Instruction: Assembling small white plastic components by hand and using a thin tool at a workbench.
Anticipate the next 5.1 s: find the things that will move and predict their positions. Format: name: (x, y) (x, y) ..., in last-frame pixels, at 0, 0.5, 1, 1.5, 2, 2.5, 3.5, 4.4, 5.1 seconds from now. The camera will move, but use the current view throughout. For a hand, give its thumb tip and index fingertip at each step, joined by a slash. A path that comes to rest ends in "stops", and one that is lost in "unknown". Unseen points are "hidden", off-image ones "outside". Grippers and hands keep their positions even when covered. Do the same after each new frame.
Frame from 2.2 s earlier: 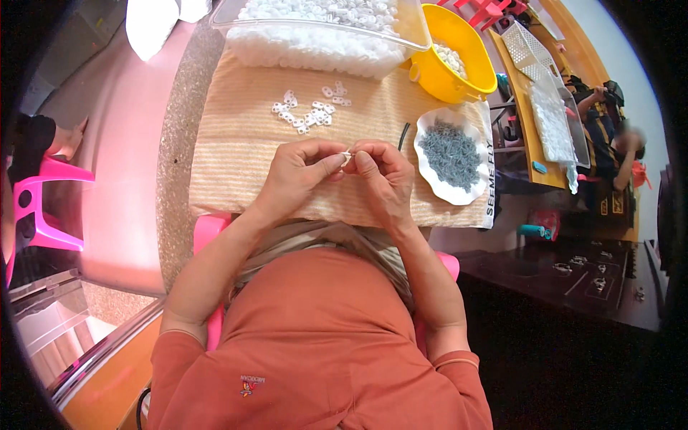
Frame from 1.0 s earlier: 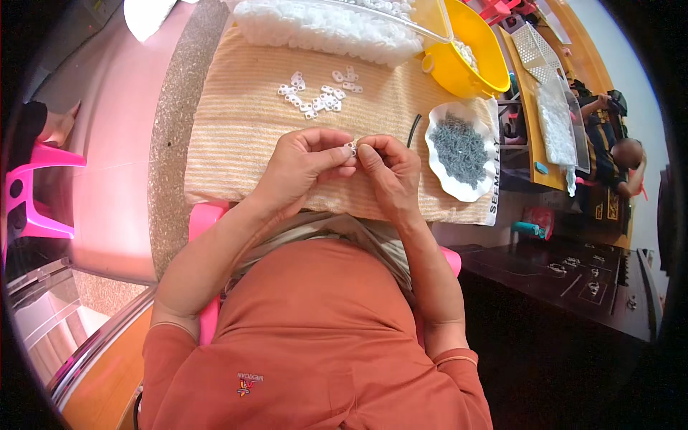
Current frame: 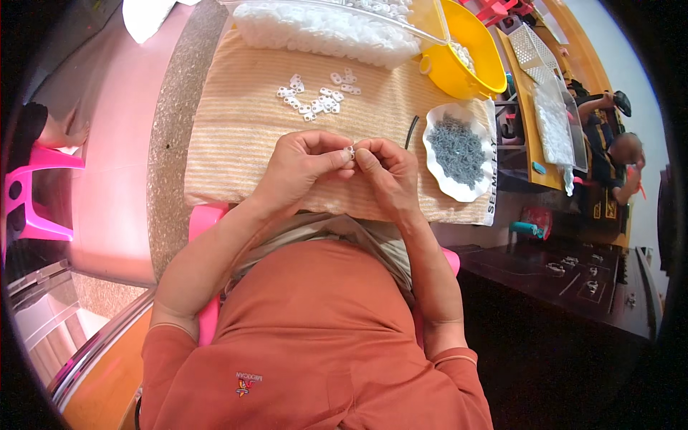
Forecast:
right hand: (359, 152)/(353, 153) (359, 155)/(355, 152) (361, 156)/(358, 158) (362, 156)/(357, 156) (370, 128)/(365, 125) (293, 94)/(293, 83) (304, 86)/(306, 76) (358, 78)/(358, 71) (344, 87)/(347, 77)

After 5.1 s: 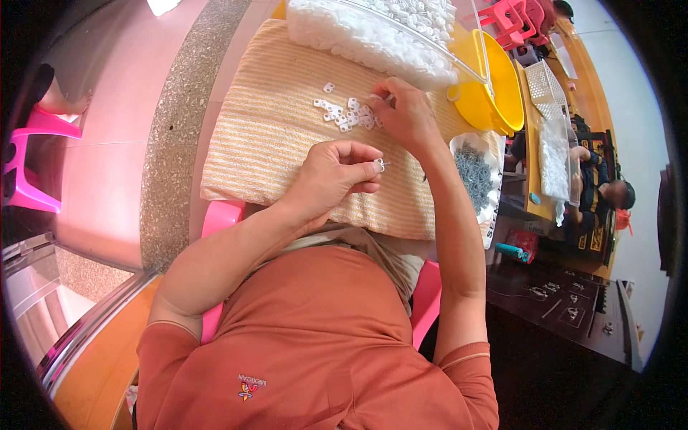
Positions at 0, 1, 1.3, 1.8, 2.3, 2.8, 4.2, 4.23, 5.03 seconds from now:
right hand: (377, 101)/(380, 91) (404, 145)/(401, 135) (404, 145)/(401, 135) (403, 151)/(399, 138) (388, 169)/(384, 150) (388, 173)/(384, 152) stops

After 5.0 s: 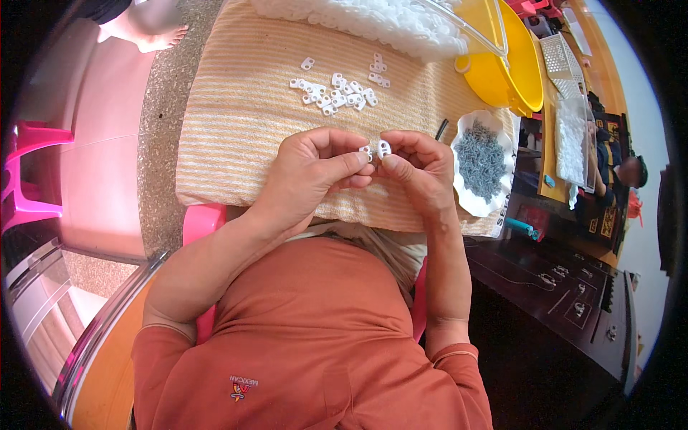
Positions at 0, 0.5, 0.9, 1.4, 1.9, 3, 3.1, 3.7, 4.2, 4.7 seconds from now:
small white plastic plunger insert: (365, 154) (367, 155) (367, 156) (367, 157) (368, 160) (376, 164) (376, 165) hidden hidden hidden
white two-hole plastic housing: (384, 148) (378, 152) (377, 154) hidden hidden (384, 165) (384, 166) (383, 176) stops
left hand: (361, 155)/(364, 146) (363, 156)/(366, 147) (365, 158)/(367, 148) (366, 159)/(368, 152) (367, 161)/(368, 153) (375, 168)/(368, 166) (374, 169)/(368, 167) (376, 178)/(367, 179) (375, 180)/(370, 181) (375, 174)/(372, 177)

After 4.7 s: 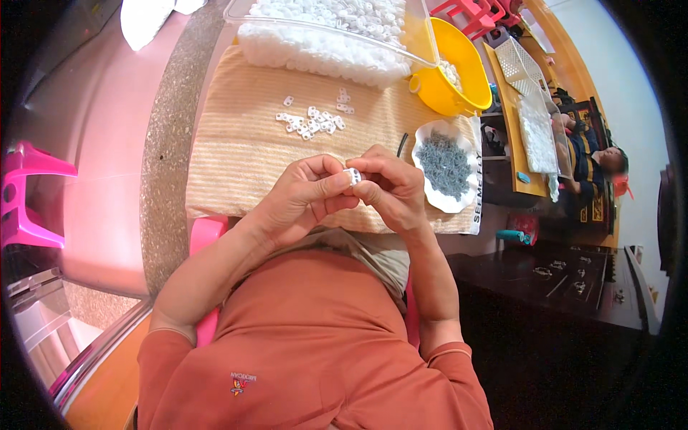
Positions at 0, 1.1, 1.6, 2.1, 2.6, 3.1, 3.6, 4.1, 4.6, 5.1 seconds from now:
white two-hole plastic housing: (354, 176) (359, 181) (463, 116) (503, 115) (459, 86) hidden hidden hidden hidden hidden
left hand: (343, 173)/(342, 176) (346, 176)/(345, 180) (344, 170)/(345, 175) (346, 172)/(347, 175) (346, 171)/(345, 176) (346, 173)/(345, 177) (343, 169)/(343, 173) (332, 159)/(339, 156) (339, 169)/(344, 165) (343, 171)/(342, 170)
right hand: (354, 186)/(349, 168) (355, 190)/(354, 181) (454, 119)/(460, 111) (495, 112)/(506, 108) (459, 91)/(463, 84) (349, 131)/(350, 121) (357, 127)/(357, 124) (347, 164)/(344, 150) (350, 178)/(350, 162) (432, 175)/(436, 167)

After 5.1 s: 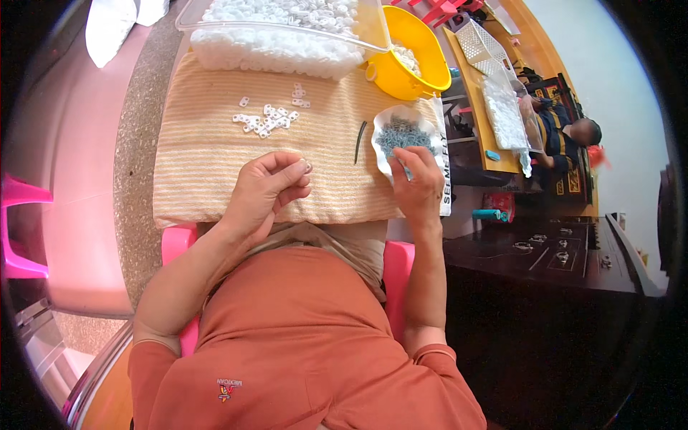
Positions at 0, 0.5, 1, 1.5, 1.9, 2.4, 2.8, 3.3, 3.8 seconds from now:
small white plastic plunger insert: (307, 168) (308, 169) (307, 169) (315, 174) (315, 175) stops
left hand: (302, 165)/(302, 164) (301, 166)/(302, 166) (302, 167)/(303, 166) (306, 172)/(311, 166) (308, 177)/(312, 170) (309, 177)/(312, 170) (310, 178)/(314, 171) (309, 180)/(313, 173) (312, 183)/(315, 176)
right hand: (395, 161)/(398, 152) (401, 160)/(402, 154) (406, 155)/(409, 155) (339, 167)/(335, 167) (325, 171)/(320, 173) (327, 171)/(321, 172) (326, 172)/(321, 174) (322, 175)/(318, 180) (324, 178)/(317, 179)

